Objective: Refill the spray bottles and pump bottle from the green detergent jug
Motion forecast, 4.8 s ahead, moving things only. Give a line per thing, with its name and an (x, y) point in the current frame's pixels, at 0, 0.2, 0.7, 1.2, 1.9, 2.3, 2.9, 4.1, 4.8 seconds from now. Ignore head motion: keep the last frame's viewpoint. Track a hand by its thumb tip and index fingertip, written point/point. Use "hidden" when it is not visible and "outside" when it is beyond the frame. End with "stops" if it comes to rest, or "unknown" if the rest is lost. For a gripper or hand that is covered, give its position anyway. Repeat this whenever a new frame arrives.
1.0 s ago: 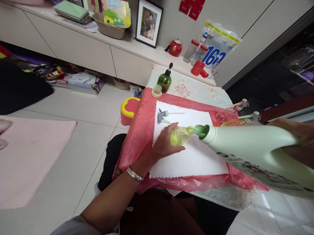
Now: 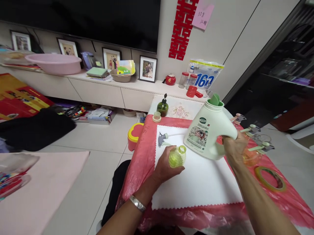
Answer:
yellow-green spray bottle: (177, 158) (176, 157) (176, 158) (176, 157) (177, 157) (176, 157) (176, 157) (175, 158) (182, 165)
grey trigger spray head: (163, 139) (163, 139) (163, 139) (163, 139) (216, 115) (224, 130) (190, 144) (185, 146) (183, 147)
left hand: (182, 169)/(176, 147) (181, 168)/(176, 148) (182, 167)/(175, 147) (182, 167)/(175, 148) (182, 168)/(176, 148) (182, 167)/(176, 147) (183, 167)/(176, 148) (179, 174)/(175, 148) (181, 151)/(179, 146)
right hand: (222, 134)/(224, 132) (219, 136)/(221, 135) (226, 143)/(236, 134) (167, 137)/(167, 134) (204, 118)/(199, 110) (208, 132)/(210, 122) (183, 148)/(181, 140) (182, 151)/(179, 143) (185, 151)/(180, 143)

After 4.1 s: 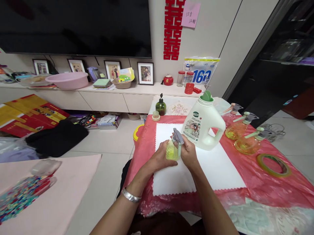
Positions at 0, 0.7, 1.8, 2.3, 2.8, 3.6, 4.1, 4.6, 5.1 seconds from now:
left hand: (176, 164)/(172, 142) (173, 142)/(172, 137) (173, 142)/(172, 138) (174, 143)/(169, 136) (171, 142)/(170, 137) (171, 142)/(170, 140) (170, 141)/(170, 139) (172, 142)/(171, 140) (173, 143)/(170, 139)

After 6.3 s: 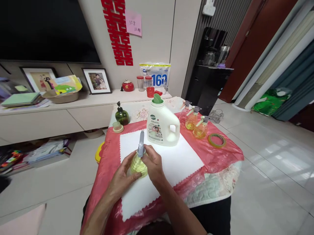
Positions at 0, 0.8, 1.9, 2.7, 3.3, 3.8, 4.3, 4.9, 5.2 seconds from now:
yellow-green spray bottle: (139, 166) (175, 159) (209, 139) stops
grey trigger spray head: (141, 144) (185, 138) (217, 128) stops
dark green pump bottle: (122, 116) (122, 116) (122, 116) (122, 116) (122, 116) (128, 131) (137, 156) (145, 157) (145, 156)
left hand: (140, 171)/(136, 153) (167, 178)/(160, 159) (159, 180)/(164, 173) (129, 148)/(131, 141) (120, 111)/(116, 108) unknown
right hand: (141, 154)/(138, 147) (169, 163)/(178, 147) (208, 142)/(211, 133) (191, 142)/(188, 141) unknown

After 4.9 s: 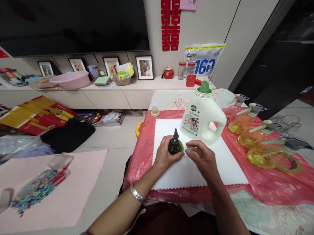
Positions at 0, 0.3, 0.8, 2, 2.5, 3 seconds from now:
right hand: (186, 151)/(188, 145) (171, 145)/(180, 129) (176, 145)/(178, 129) stops

